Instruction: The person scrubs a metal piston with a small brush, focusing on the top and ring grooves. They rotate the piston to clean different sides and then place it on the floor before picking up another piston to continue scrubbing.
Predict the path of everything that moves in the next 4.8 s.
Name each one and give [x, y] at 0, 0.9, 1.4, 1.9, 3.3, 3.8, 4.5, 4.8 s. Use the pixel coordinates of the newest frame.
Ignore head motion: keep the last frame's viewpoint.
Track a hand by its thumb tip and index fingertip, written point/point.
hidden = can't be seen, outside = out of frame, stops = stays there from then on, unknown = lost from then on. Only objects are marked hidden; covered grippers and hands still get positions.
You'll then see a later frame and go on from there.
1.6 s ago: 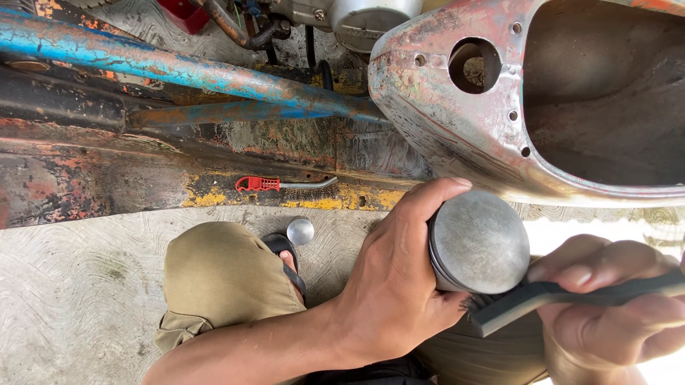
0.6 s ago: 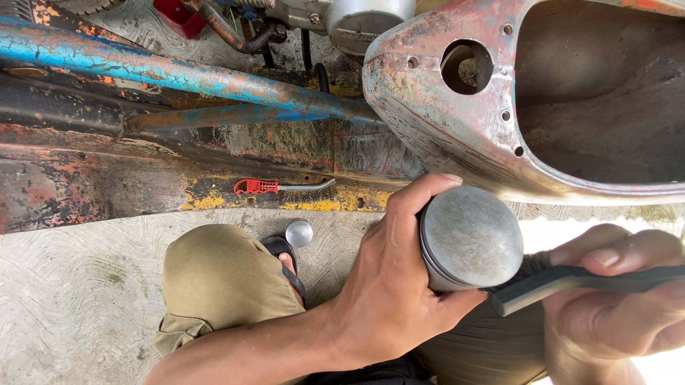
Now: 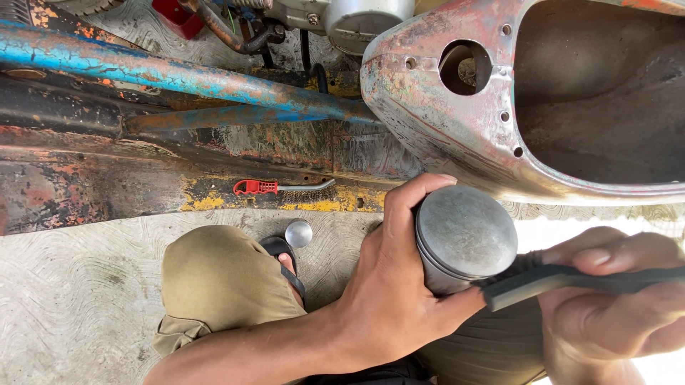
grey metal piston: [463, 238] [454, 232] [448, 238] [431, 231] [386, 272] [404, 263] [405, 241] [406, 240]
black bristle brush: [586, 279] [641, 225] [631, 203] [526, 204] [639, 353] [524, 315] [518, 258] [506, 261]
left hand: [487, 289]/[438, 180] [499, 271]/[445, 181] [492, 287]/[455, 189] [473, 281]/[442, 180] [428, 342]/[403, 220] [445, 331]/[424, 195] [436, 291]/[395, 169] [437, 288]/[398, 170]
right hand: [573, 241]/[667, 297] outside/[677, 223] [674, 253]/[632, 241] [578, 366]/[556, 225] [611, 320]/[642, 326] [538, 353]/[506, 278] [517, 284]/[528, 225] [508, 285]/[516, 228]

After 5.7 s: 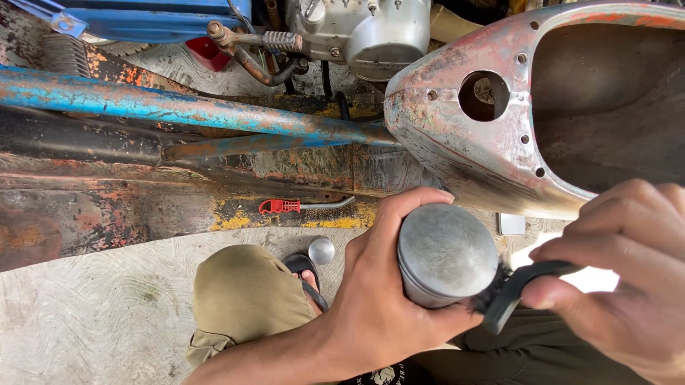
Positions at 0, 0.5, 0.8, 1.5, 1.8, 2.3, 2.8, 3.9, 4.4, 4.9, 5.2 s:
grey metal piston: [445, 257] [442, 254] [437, 248] [441, 250] [440, 248] [436, 249] [438, 247] [450, 274] [447, 264] [452, 268] [456, 271]
black bristle brush: [527, 275] [536, 263] [520, 263] [520, 268] [518, 265] [529, 247] [527, 252] [589, 231] [572, 244] [565, 259] [549, 265]
left hand: [481, 295]/[441, 197] [479, 288]/[443, 195] [466, 292]/[431, 191] [468, 289]/[430, 194] [479, 286]/[429, 193] [467, 278]/[425, 192] [476, 279]/[427, 191] [494, 320]/[470, 225] [495, 317]/[467, 213] [503, 325]/[471, 222] [507, 322]/[471, 227]
right hand: [527, 288]/[537, 248] [539, 279]/[543, 237] [521, 280]/[531, 236] [517, 282]/[528, 246] [513, 280]/[525, 244] [523, 260]/[537, 237] [522, 266]/[539, 243] [613, 232]/[578, 218] [592, 250]/[563, 235] [581, 271]/[558, 242] [563, 278]/[540, 243]

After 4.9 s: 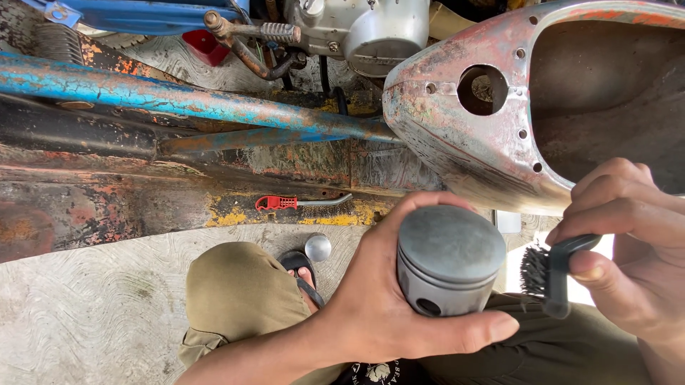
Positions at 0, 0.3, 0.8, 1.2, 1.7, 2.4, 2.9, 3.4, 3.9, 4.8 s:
grey metal piston: [449, 261] [454, 263] [445, 259] [439, 250] [439, 244] [439, 242] [441, 240] [443, 239] [447, 241] [449, 241]
black bristle brush: [562, 253] [545, 259] [537, 237] [529, 231] [529, 232] [532, 223] [527, 239] [533, 224] [531, 242] [565, 222]
left hand: [500, 317]/[469, 215] [504, 314]/[469, 220] [495, 290]/[446, 202] [489, 281]/[439, 199] [490, 279]/[431, 194] [500, 275]/[427, 192] [495, 278]/[426, 189] [496, 275]/[421, 189] [494, 279]/[424, 190] [504, 284]/[430, 191]
right hand: [578, 265]/[554, 237] [560, 272]/[537, 238] [540, 252]/[540, 225] [529, 246]/[536, 225] [524, 240]/[540, 223] [524, 234]/[544, 220] [520, 244]/[540, 226] [528, 234]/[547, 221] [525, 244]/[542, 227] [562, 229]/[564, 218]

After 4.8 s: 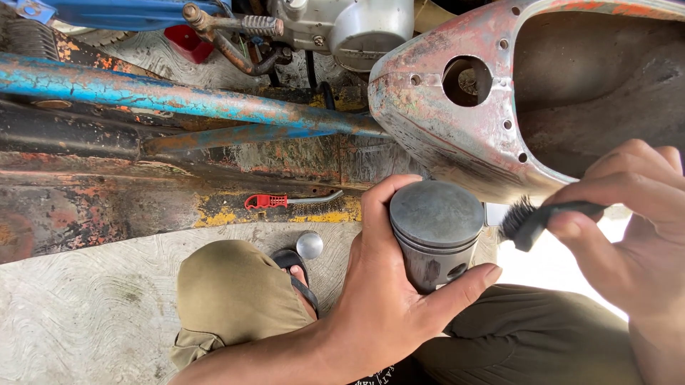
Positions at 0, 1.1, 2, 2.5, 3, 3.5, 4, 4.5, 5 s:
grey metal piston: [436, 233] [436, 241] [429, 229] [426, 228] [425, 222] [426, 226] [431, 235] [442, 227] [439, 239]
black bristle brush: [550, 212] [516, 250] [503, 238] [513, 215] [496, 229] [506, 221] [531, 206] [534, 221] [532, 218]
left hand: [490, 274]/[416, 184] [473, 279]/[428, 189] [470, 262]/[418, 179] [464, 254]/[416, 177] [466, 254]/[412, 174] [469, 252]/[414, 176] [482, 274]/[435, 187] [486, 271]/[436, 176] [485, 282]/[427, 189]
right hand: [547, 219]/[549, 208] [510, 260]/[522, 229] [501, 248]/[512, 224] [501, 226]/[525, 214] [487, 236]/[513, 220] [498, 229]/[522, 215] [534, 214]/[541, 202] [534, 232]/[536, 215] [532, 225]/[538, 210]

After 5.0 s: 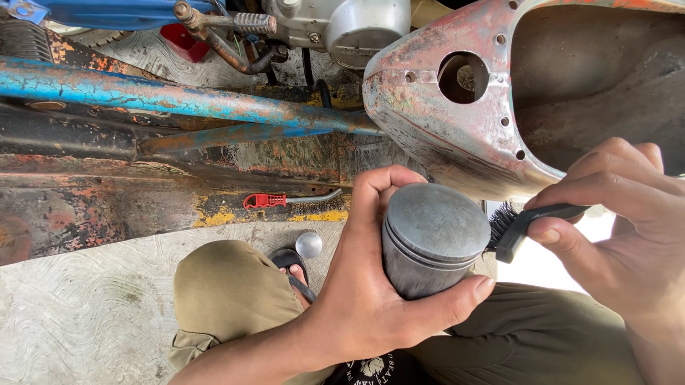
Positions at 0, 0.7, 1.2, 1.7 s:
grey metal piston: [433, 238] [431, 235] [429, 232] [426, 219]
black bristle brush: [530, 216] [519, 225] [513, 231] [508, 230]
left hand: [480, 282]/[421, 187] [473, 268]/[415, 185] [461, 265]/[394, 182] [451, 249]/[376, 181]
right hand: [530, 223]/[536, 207] [517, 234]/[526, 214] [508, 241]/[523, 223] [506, 241]/[518, 229]

